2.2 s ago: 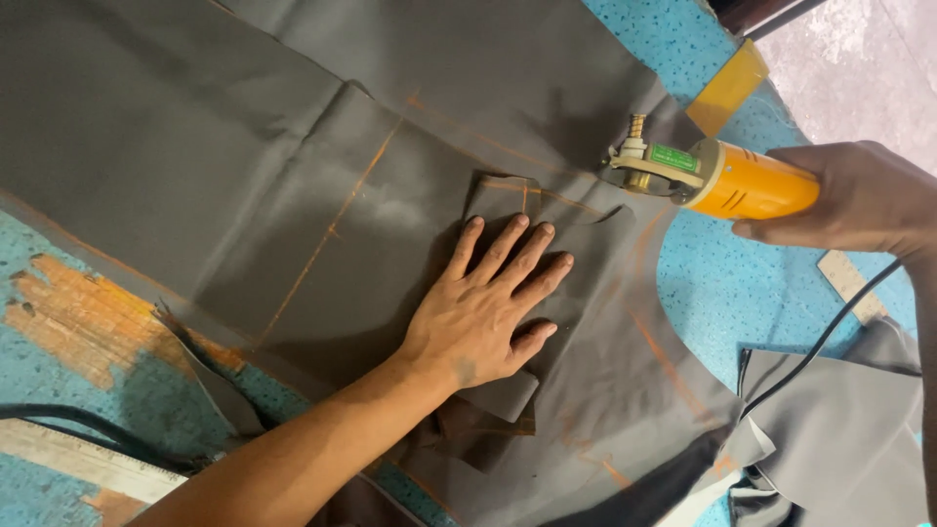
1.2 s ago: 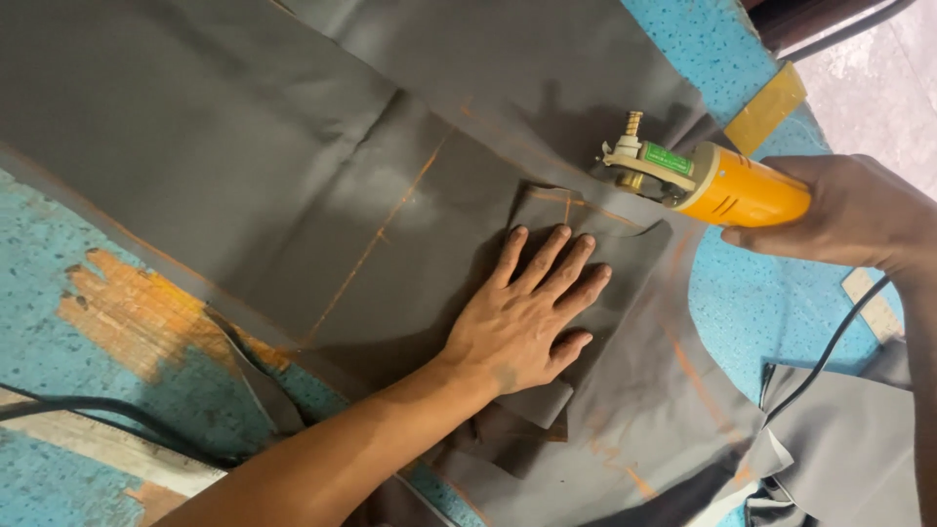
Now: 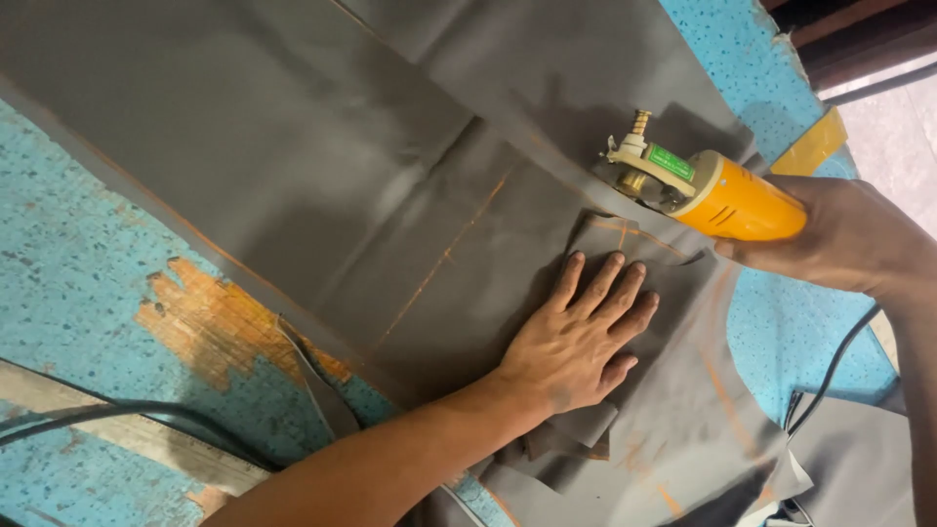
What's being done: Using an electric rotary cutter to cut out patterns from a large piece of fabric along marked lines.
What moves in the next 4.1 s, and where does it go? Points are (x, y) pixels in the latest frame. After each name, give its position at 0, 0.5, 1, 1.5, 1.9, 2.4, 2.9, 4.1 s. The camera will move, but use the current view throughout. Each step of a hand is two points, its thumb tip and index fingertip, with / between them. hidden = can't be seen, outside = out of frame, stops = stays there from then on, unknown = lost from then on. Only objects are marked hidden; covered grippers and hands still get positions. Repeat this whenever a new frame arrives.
yellow electric rotary cutter: (717, 196) (697, 184) (684, 180) (665, 165) (666, 167) (640, 146) (615, 131) (551, 76)
left hand: (633, 362)/(654, 298) (639, 368)/(655, 300) (487, 270)/(491, 176) (475, 265)/(481, 170) (474, 263)/(481, 167) (474, 263)/(480, 166) (429, 210)/(417, 96) (385, 180)/(370, 76)
right hand: (722, 247)/(737, 224) (700, 238)/(711, 207) (687, 233)/(704, 199) (670, 221)/(686, 189) (669, 220)/(688, 186) (641, 201)/(657, 169) (612, 183)/(631, 155) (548, 134)/(573, 122)

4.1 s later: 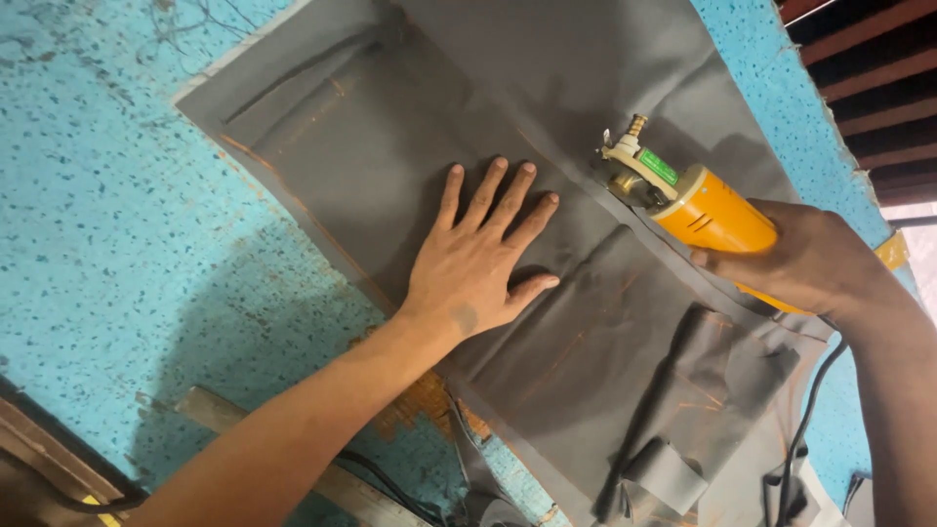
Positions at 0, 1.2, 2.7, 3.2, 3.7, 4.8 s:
yellow electric rotary cutter: (701, 209) (669, 178) (602, 112) (575, 89) (538, 54) outside
left hand: (558, 279)/(553, 195) (444, 135)/(398, 30) (440, 132)/(403, 31) (439, 132)/(402, 31) stops
right hand: (702, 259)/(710, 243) (660, 220)/(677, 211) (591, 159)/(619, 162) (568, 136)/(598, 149) (529, 103)/(572, 123) outside

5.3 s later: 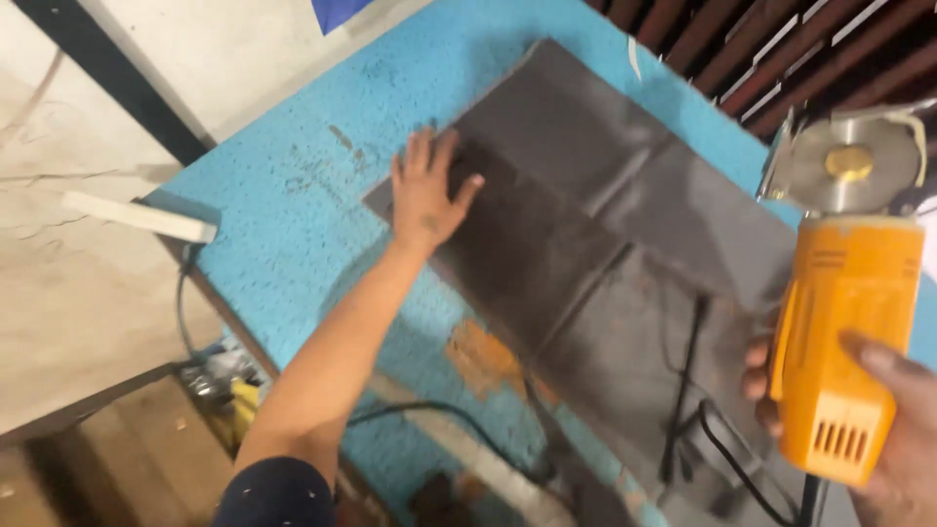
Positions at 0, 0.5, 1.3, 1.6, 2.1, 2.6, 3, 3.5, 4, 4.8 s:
yellow electric rotary cutter: (852, 293) (585, 397) (387, 341) (356, 323) (322, 284) (315, 253) (313, 245) (318, 257) (317, 249) (312, 230)
left hand: (480, 181)/(455, 136) (393, 198)/(367, 172) (407, 190)/(416, 165) (406, 187)/(442, 152) (394, 192)/(435, 148) stops
right hand: (853, 342)/(770, 324) (576, 443)/(553, 428) (349, 359)/(378, 355) (318, 335)/(343, 343) (280, 283)/(309, 312) (273, 246)/(313, 284) (270, 242)/(294, 277) (278, 255)/(296, 289) (273, 244)/(302, 279) (272, 223)/(298, 261)

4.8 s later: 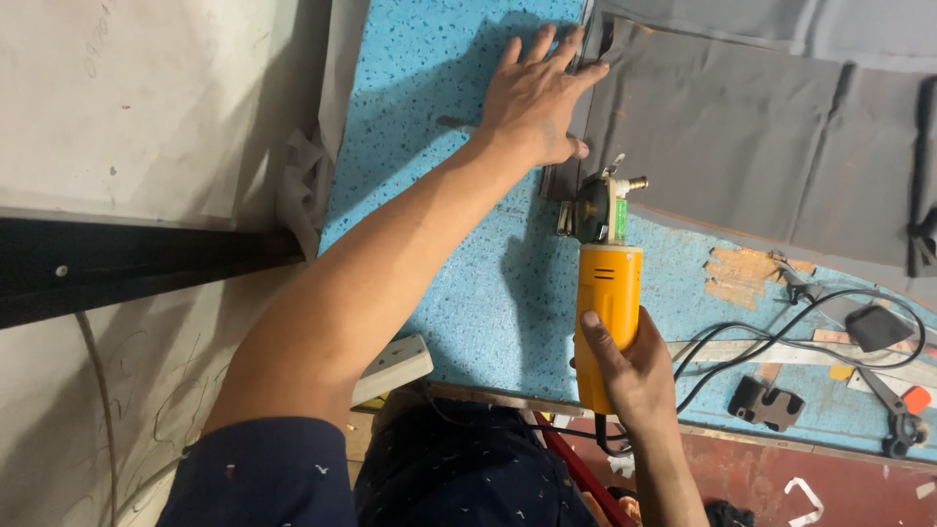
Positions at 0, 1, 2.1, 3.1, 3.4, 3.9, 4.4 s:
yellow electric rotary cutter: (609, 287) (616, 246) (627, 190) (639, 128) (646, 101) (657, 55) (717, 210)
narrow gray fabric strip: hidden (575, 123) (575, 123) (575, 123) (575, 123) (573, 117) (560, 104)
left hand: (583, 154)/(604, 63) (558, 78)/(597, 73) (576, 80)/(617, 28) (566, 73)/outside (569, 74)/outside (574, 82)/outside (547, 83)/(575, 39)
right hand: (586, 316)/(593, 321) (595, 272)/(598, 280) (607, 212)/(603, 230) (613, 135)/(608, 174) (624, 108)/(615, 149) (630, 59)/(622, 106) (714, 236)/(684, 239)

